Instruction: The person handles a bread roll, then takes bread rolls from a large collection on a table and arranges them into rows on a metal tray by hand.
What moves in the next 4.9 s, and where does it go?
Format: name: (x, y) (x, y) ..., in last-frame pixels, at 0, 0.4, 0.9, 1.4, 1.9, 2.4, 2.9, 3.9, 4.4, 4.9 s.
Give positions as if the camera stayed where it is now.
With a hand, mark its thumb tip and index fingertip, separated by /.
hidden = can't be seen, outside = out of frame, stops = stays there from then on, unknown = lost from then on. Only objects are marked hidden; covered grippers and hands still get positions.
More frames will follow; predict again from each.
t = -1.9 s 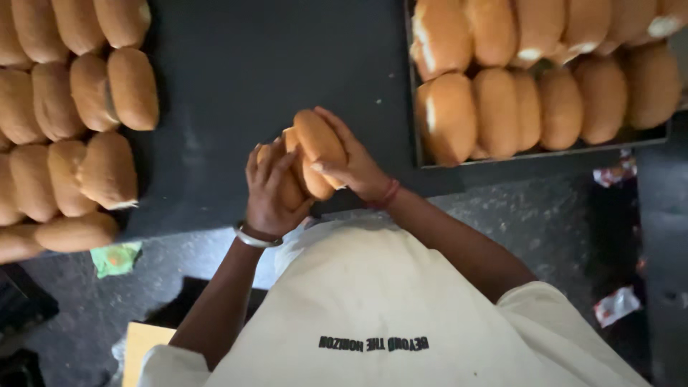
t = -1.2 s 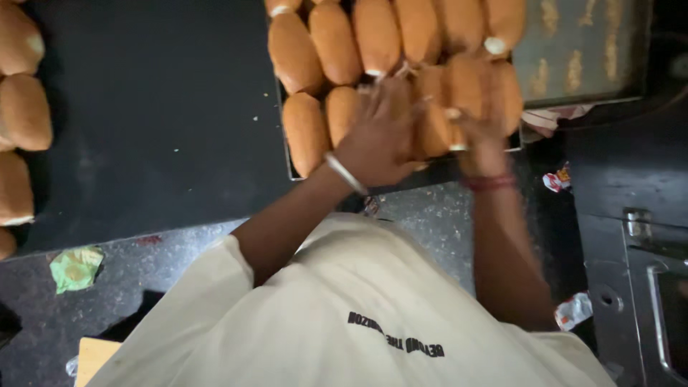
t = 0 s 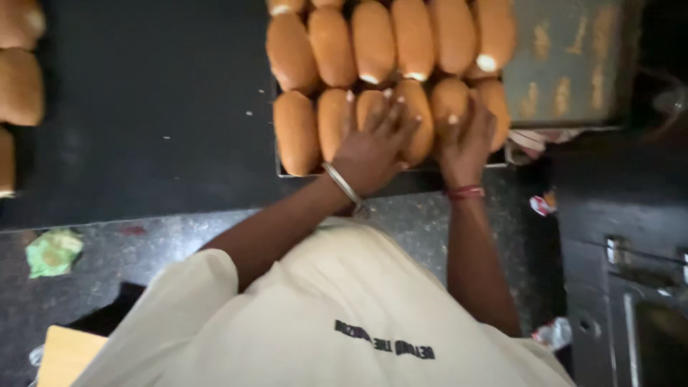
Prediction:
golden bread roll: (450, 108) (503, 228) stops
bunch of bread rolls: (393, 120) (472, 173) stops
oblong bread roll: hidden hidden (330, 163) (330, 163) (369, 171) (400, 153) (343, 227) stops
white-tipped bread roll: hidden hidden (38, 5) (38, 5) (38, 5) (38, 5) (38, 5) (76, 68) (176, 181) (508, 265)
smooth bread roll: hidden hidden outside outside outside hidden hidden (146, 65) (298, 162) (591, 212)
left hand: (405, 168)/(417, 116) (322, 146)/(303, 101) (225, 171)/(187, 134) (224, 141)/(208, 113) (353, 193)/(356, 124) (385, 158)/(382, 104) (244, 147)/(237, 124) (173, 116)/(139, 45) (286, 198)/(259, 120) (469, 232)/(474, 183)
right hand: (450, 115)/(473, 94) (410, 124)/(451, 97) (262, 105)/(253, 78) (300, 148)/(310, 104) (399, 178)/(412, 126) (427, 170)/(434, 141) (266, 145)/(259, 129) (171, 86)/(190, 39) (306, 183)/(353, 135) (553, 218)/(628, 196)

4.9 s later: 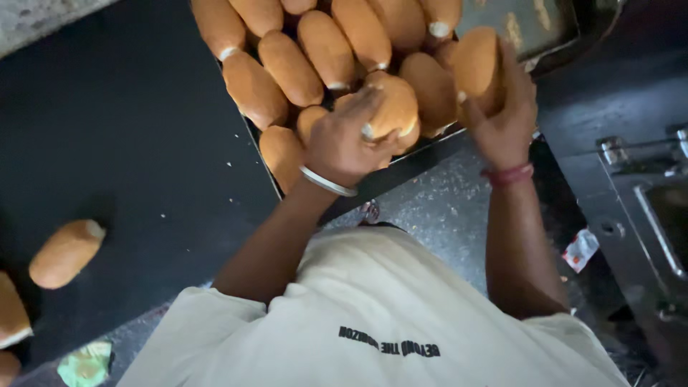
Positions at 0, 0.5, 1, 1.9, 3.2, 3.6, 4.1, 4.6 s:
white-tipped bread roll: (389, 108) (234, 103) (189, 15) (293, 32) stops
smooth bread roll: (478, 70) (432, 71) (407, 60) hidden hidden (476, 47) stops
white-tipped bread roll: (67, 254) (67, 254) (67, 254) outside (68, 191) outside (333, 6) (333, 6)
pale-sided bread roll: hidden hidden hidden hidden (220, 176) outside outside hidden
ragged-edged bread roll: (11, 310) (11, 310) (11, 310) (11, 310) (11, 310) (11, 310) (11, 310) (91, 264)
left hand: (397, 133)/(381, 89) (268, 130)/(229, 105) (243, 37)/(221, 35) (141, 205)/(91, 196) (204, 187)/(139, 149) (301, 30)/outside (306, 48)/outside (117, 254)/(90, 254)
right hand: (462, 95)/(504, 46) (443, 77)/(444, 47) (407, 82)/(428, 52) (202, 225)/(184, 189) (291, 180)/(283, 143) outside outside (147, 118)/(143, 106)

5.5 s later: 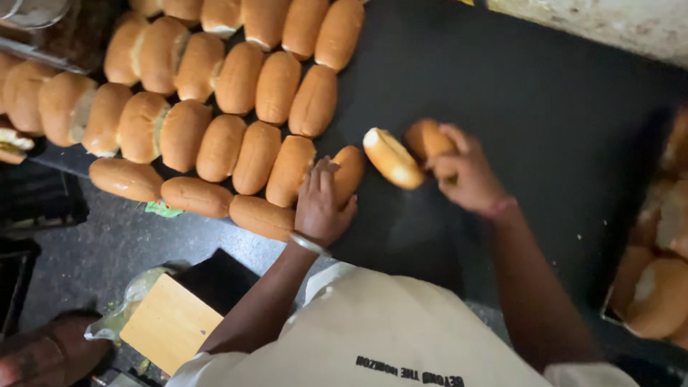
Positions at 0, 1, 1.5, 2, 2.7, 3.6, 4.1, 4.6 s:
oblong bread roll: (658, 298) (658, 298) (658, 298) (658, 298) (658, 298) (658, 298) outside (619, 326)
ragged-edged bread roll: (344, 175) (454, 175) (497, 184) outside outside outside outside outside
torn-sided bread roll: (392, 158) (392, 158) (516, 168) outside outside outside outside outside
brown bread roll: (430, 140) (562, 170) (582, 181) hidden hidden outside outside hidden
left hand: (354, 198)/(338, 165) (446, 177)/(423, 139) (488, 180)/(466, 142) outside outside outside (675, 286)/(653, 232) (579, 298)/(580, 258)
right hand: (441, 180)/(442, 178) (516, 192)/(522, 170) (499, 202)/(536, 162) outside outside outside outside outside

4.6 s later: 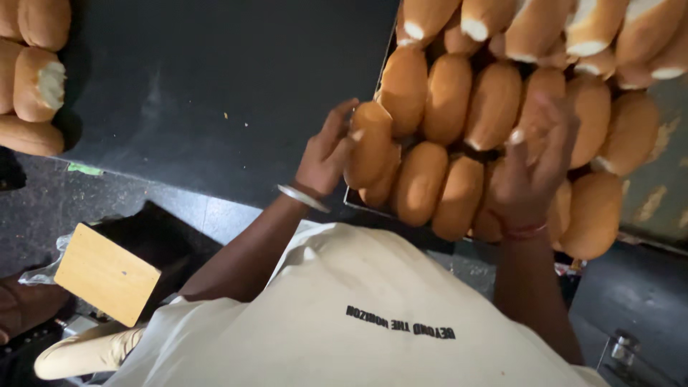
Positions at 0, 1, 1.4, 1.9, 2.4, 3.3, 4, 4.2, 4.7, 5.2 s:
oblong bread roll: (369, 145) (502, 193) stops
slender bread roll: (29, 135) (29, 135) (29, 135) (26, 148) (160, 169) (221, 158) (223, 153) (218, 151) hidden hidden
rough-sided bread roll: outside outside outside outside outside (238, 156) (242, 145) (242, 145) (270, 140) (351, 125)
slit bread roll: outside outside outside (103, 26) (287, 83) (312, 131) (312, 132) (317, 129) (314, 119) (386, 123)
slit bread roll: (138, 15) (138, 15) (138, 15) (153, 23) (328, 110) hidden (341, 125) (351, 116) (345, 115) (419, 125)
left hand: (356, 137)/(355, 96) (285, 132)/(246, 89) (124, 134)/(80, 106) (141, 164)/(87, 118) (237, 199)/(231, 151) (268, 176)/(251, 126) (287, 188)/(257, 107) (290, 189)/(267, 104) (284, 178)/(282, 113) (333, 179)/(347, 94)
right hand: (510, 131)/(531, 105) (356, 113)/(364, 86) (186, 80)/(191, 45) (75, 57)/outside (274, 114)/(276, 66) (325, 171)/(301, 129) (312, 164)/(315, 99) (308, 151)/(342, 95) (311, 148)/(338, 103) (385, 145)/(407, 106)

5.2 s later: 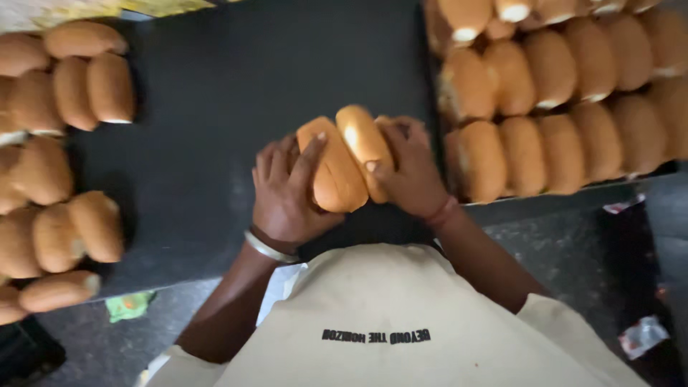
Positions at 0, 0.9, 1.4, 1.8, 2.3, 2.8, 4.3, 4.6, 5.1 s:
slender bread roll: hidden (422, 70) (434, 58) (436, 57) (443, 67) (502, 79) stops
rough-sided bread roll: (332, 167) (560, 76) stops
slit bread roll: (364, 148) (498, 49) (515, 29) (534, 25) (538, 40) (602, 75) stops
slit bread roll: (393, 140) (542, 31) (608, 63) stops
three bread rolls: (73, 94) (73, 94) (73, 94) (73, 94) (73, 94) (73, 94) (158, 96) (271, 142) (418, 183)
left hand: (337, 214)/(321, 139) (429, 119)/(414, 60) (458, 102)/(454, 34) (454, 87)/(465, 37) (444, 113)/(428, 52) (315, 173)/(283, 143) (158, 86)/(130, 78) (271, 134)/(239, 114) (379, 170)/(361, 144)
right hand: (371, 167)/(377, 126) (513, 66)/(530, 34) (502, 57)/(528, 3) (519, 67)/(515, 36) (505, 85)/(517, 38) (351, 180)/(341, 162) (204, 78)/(205, 78) (322, 129)/(313, 121) (441, 181)/(440, 167)

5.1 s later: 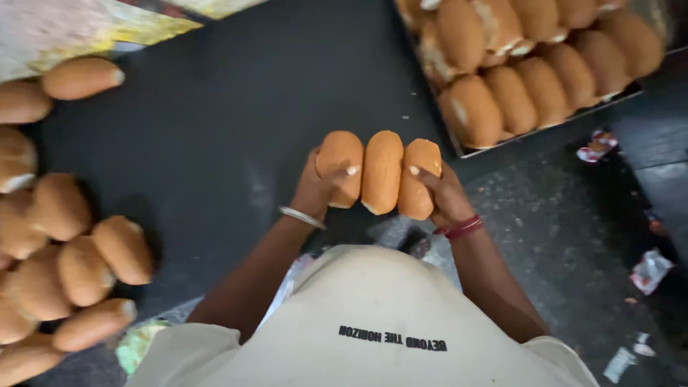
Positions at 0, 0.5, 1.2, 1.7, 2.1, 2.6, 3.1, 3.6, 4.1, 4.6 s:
three bread rolls: (382, 172) (502, 119) (517, 91) (520, 98) (512, 108) (573, 104) hidden hidden hidden hidden
pair of bread rolls: (104, 260) (104, 260) (104, 260) (104, 260) (104, 260) (104, 260) (104, 260) (116, 278) (154, 262) (190, 264)
long bread roll: (82, 78) (82, 78) (82, 78) (82, 78) (82, 78) (82, 78) (82, 78) (113, 116) (139, 148) (245, 216)
left hand: (350, 169)/(330, 146) (430, 118)/(416, 105) (456, 108)/(425, 87) (448, 118)/(416, 100) (436, 122)/(402, 106) (317, 198)/(302, 182) (193, 263)/(141, 254) (188, 265)/(121, 252) (223, 263)/(169, 227) (246, 252)/(186, 227)
right hand: (413, 169)/(412, 155) (538, 94)/(520, 76) (526, 94)/(533, 65) (506, 139)/(509, 106) (500, 135)/(508, 110) (522, 93)/(480, 92) (191, 170)/(188, 152) (169, 125)/(175, 119) (166, 147)/(148, 126) (269, 207)/(264, 193)

